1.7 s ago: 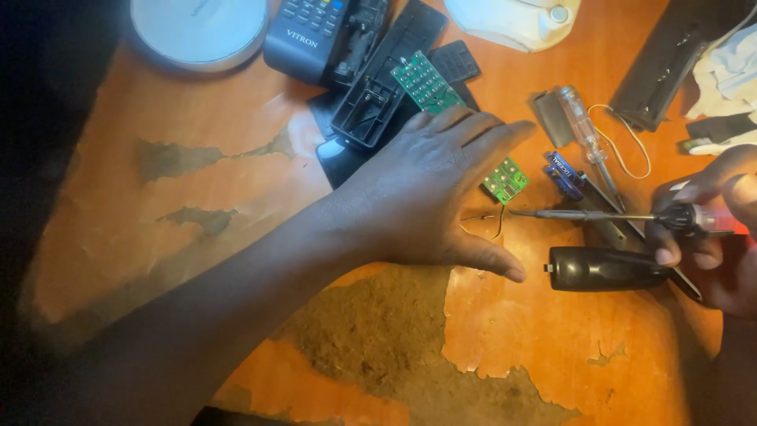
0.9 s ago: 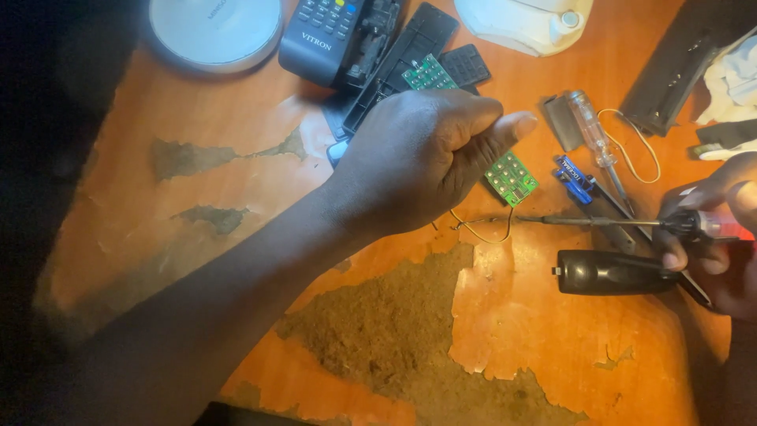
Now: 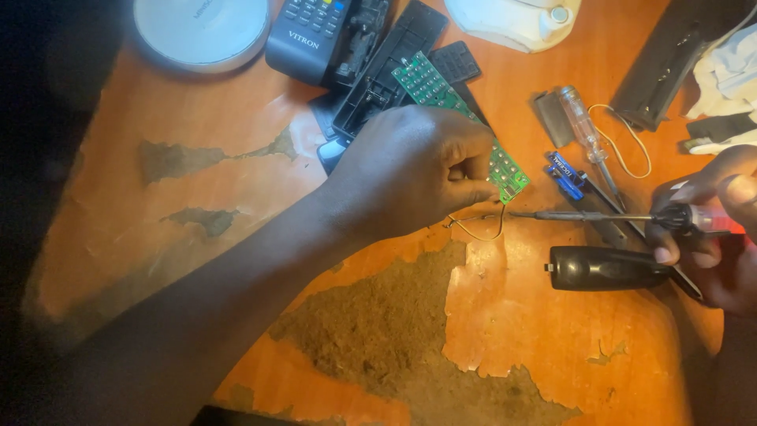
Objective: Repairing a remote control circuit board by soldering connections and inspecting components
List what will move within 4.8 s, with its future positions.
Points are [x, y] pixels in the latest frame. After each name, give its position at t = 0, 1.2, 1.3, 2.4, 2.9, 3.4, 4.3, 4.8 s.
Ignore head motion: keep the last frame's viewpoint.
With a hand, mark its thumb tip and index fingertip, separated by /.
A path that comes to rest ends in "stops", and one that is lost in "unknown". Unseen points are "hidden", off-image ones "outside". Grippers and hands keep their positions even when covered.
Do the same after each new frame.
green remote control circuit board: [464, 115] [464, 115] [464, 115] [508, 164] [596, 254] [621, 303] [590, 318] [582, 317]
soldering iron with red light: [677, 219] [675, 220] [675, 220] outside [754, 165] [711, 179] [672, 201] [655, 206]
left hand: [495, 193]/[448, 183] [487, 225]/[448, 209] [486, 219]/[449, 206] [500, 117]/[500, 155] [570, 217]/[559, 268] [556, 225]/[570, 210] [565, 216]/[553, 242] [567, 227]/[538, 253]
right hand: [734, 184]/[694, 206] [734, 187]/[695, 206] [735, 189]/[693, 205] outside/[755, 213] [654, 211]/[740, 153] [620, 226]/[699, 171] [582, 256]/[654, 201] [575, 252]/[632, 205]

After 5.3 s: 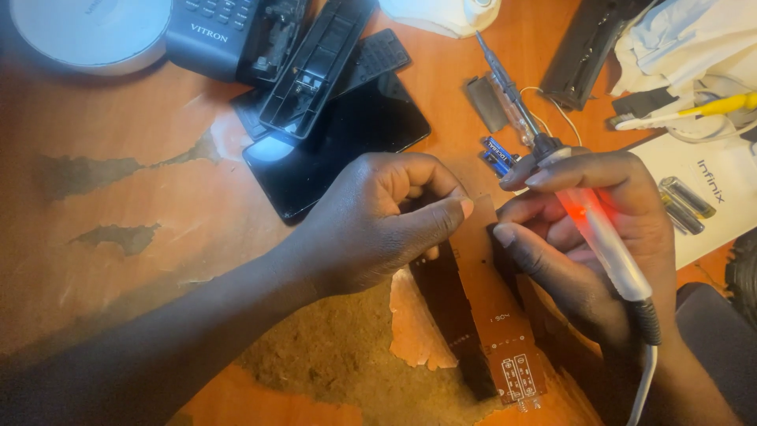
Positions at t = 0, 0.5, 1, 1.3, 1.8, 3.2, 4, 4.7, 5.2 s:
green remote control circuit board: [497, 302] [517, 308] [589, 287] [574, 285] [550, 269] [519, 252] [506, 232] [476, 226] [473, 221]
soldering iron with red light: [564, 182] [576, 175] [554, 189] [563, 186] [560, 180] [569, 172] [581, 166] [561, 177] [563, 179]
left hand: [470, 207]/[458, 229] [472, 216]/[504, 182] [476, 245]/[479, 229] [473, 220]/[466, 209] [461, 188]/[464, 203] [444, 177]/[436, 197] [444, 152]/[439, 181] [467, 212]/[478, 220] [467, 223]/[483, 217]
right hand: [503, 235]/[546, 184] [521, 226]/[561, 173] [549, 224]/[531, 188] [555, 257]/[547, 186] [549, 261]/[554, 178] [544, 245]/[562, 169] [528, 234]/[568, 161] [513, 233]/[547, 172] [512, 233]/[548, 176]

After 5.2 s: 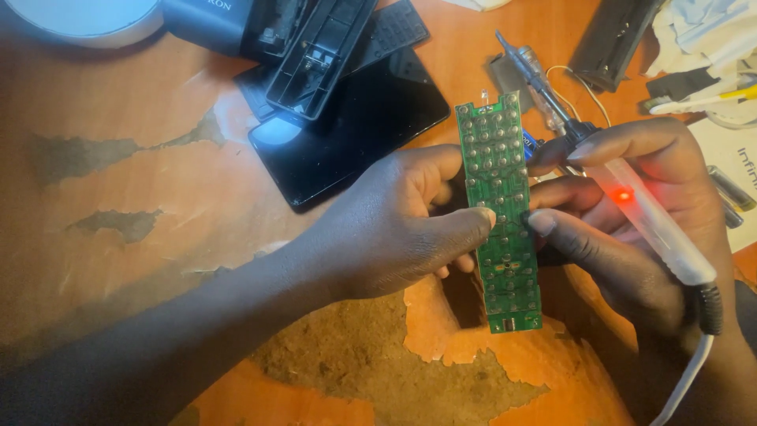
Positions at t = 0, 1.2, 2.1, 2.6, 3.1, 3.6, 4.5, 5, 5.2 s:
green remote control circuit board: [499, 213] [497, 241] [496, 256] [511, 256] [506, 261] [497, 259] [489, 277] [484, 280] [481, 280]
soldering iron with red light: [603, 168] [614, 168] [611, 168] [628, 161] [622, 162] [620, 167] [618, 165] stops
left hand: [494, 215]/[509, 208] [497, 242]/[504, 247] [494, 233]/[489, 256] [486, 235]/[462, 271] [489, 225]/[464, 267] [489, 219]/[464, 263] [498, 241]/[533, 240] [498, 245]/[535, 247] [505, 245]/[526, 251]
right hand: [542, 226]/[586, 165] [546, 223]/[597, 151] [542, 221]/[592, 154] [546, 220]/[608, 152] [540, 222]/[602, 151] [547, 222]/[598, 155] stops

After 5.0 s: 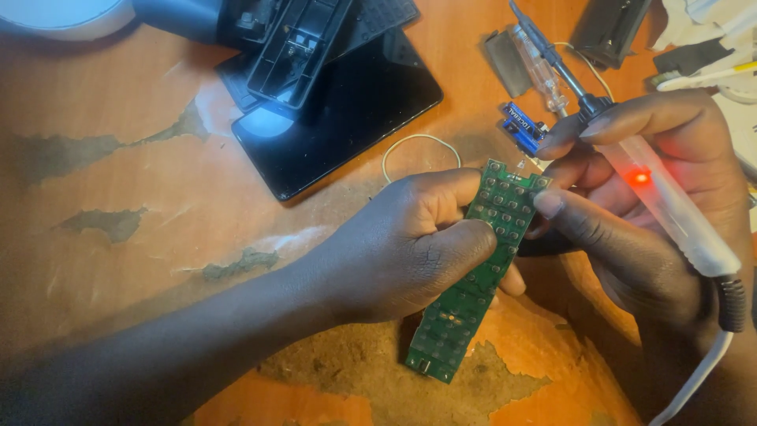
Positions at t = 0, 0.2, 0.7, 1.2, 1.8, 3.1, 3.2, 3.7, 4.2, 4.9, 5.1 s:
green remote control circuit board: [479, 272] [476, 271] [469, 266] [446, 234] [447, 233] [451, 247] [449, 247] [448, 250] [456, 254] stops
soldering iron with red light: [616, 147] [615, 147] [611, 148] [608, 144] [606, 145] [604, 162] stops
left hand: [492, 235]/[533, 236] [500, 235]/[522, 240] [492, 230]/[521, 235] [482, 215]/[506, 210] [482, 217]/[509, 214] [494, 216]/[500, 242] [493, 213]/[504, 241] [487, 222]/[510, 241] [489, 205]/[507, 240] [485, 206]/[513, 239] [479, 198]/[509, 239]
right hand: [543, 203]/[597, 131] [542, 205]/[597, 132] [542, 203]/[592, 132] [552, 187]/[590, 131] [552, 188]/[585, 134] [554, 208]/[593, 151] stops

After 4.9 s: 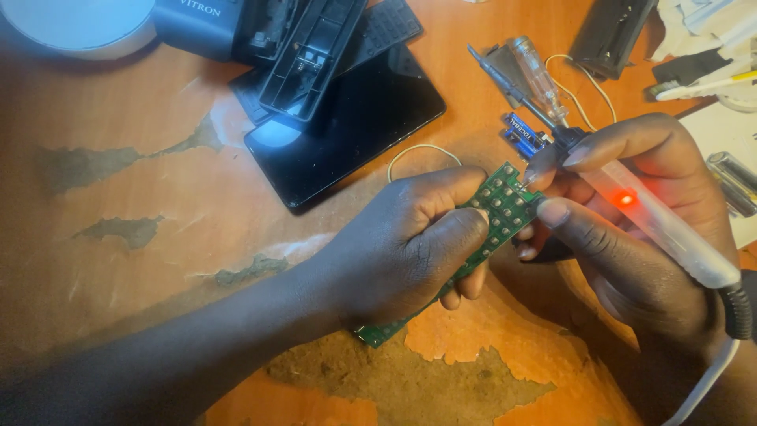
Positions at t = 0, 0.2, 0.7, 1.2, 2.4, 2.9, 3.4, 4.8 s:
green remote control circuit board: [453, 258] [455, 257] [453, 258] [453, 260] [432, 240] [428, 256] [423, 259] [418, 257]
soldering iron with red light: [597, 172] [598, 170] [598, 171] [599, 176] [579, 140] [571, 160] [567, 164] [556, 171]
left hand: [485, 211]/[513, 243] [480, 204]/[509, 243] [477, 203]/[508, 248] [488, 197]/[505, 248] [460, 178]/[494, 208] [471, 183]/[490, 221] [479, 193]/[487, 223] [478, 214]/[480, 246]
right hand: [551, 212]/[584, 164] [549, 212]/[584, 161] [550, 213]/[584, 161] [552, 216]/[588, 170] [519, 172]/[549, 143] [518, 186]/[544, 156] [517, 187]/[542, 157] [508, 207]/[527, 167]

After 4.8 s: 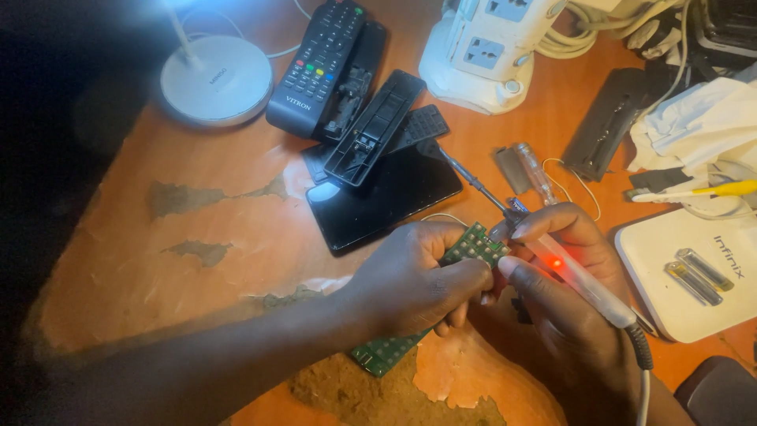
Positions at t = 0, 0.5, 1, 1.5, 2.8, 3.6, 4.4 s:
green remote control circuit board: [435, 298] [449, 293] [448, 289] [448, 291] [458, 279] [441, 305] [441, 307]
left hand: [484, 270]/[484, 295] [495, 274]/[478, 294] [493, 270]/[473, 288] [497, 271]/[488, 289] [490, 274]/[493, 297] [486, 269]/[479, 311] [479, 254]/[484, 309]
right hand: [506, 268]/[520, 240] [506, 266]/[519, 242] [512, 262]/[524, 240] [515, 261]/[532, 244] [508, 271]/[532, 240] [503, 279]/[527, 259] [504, 274]/[527, 253]

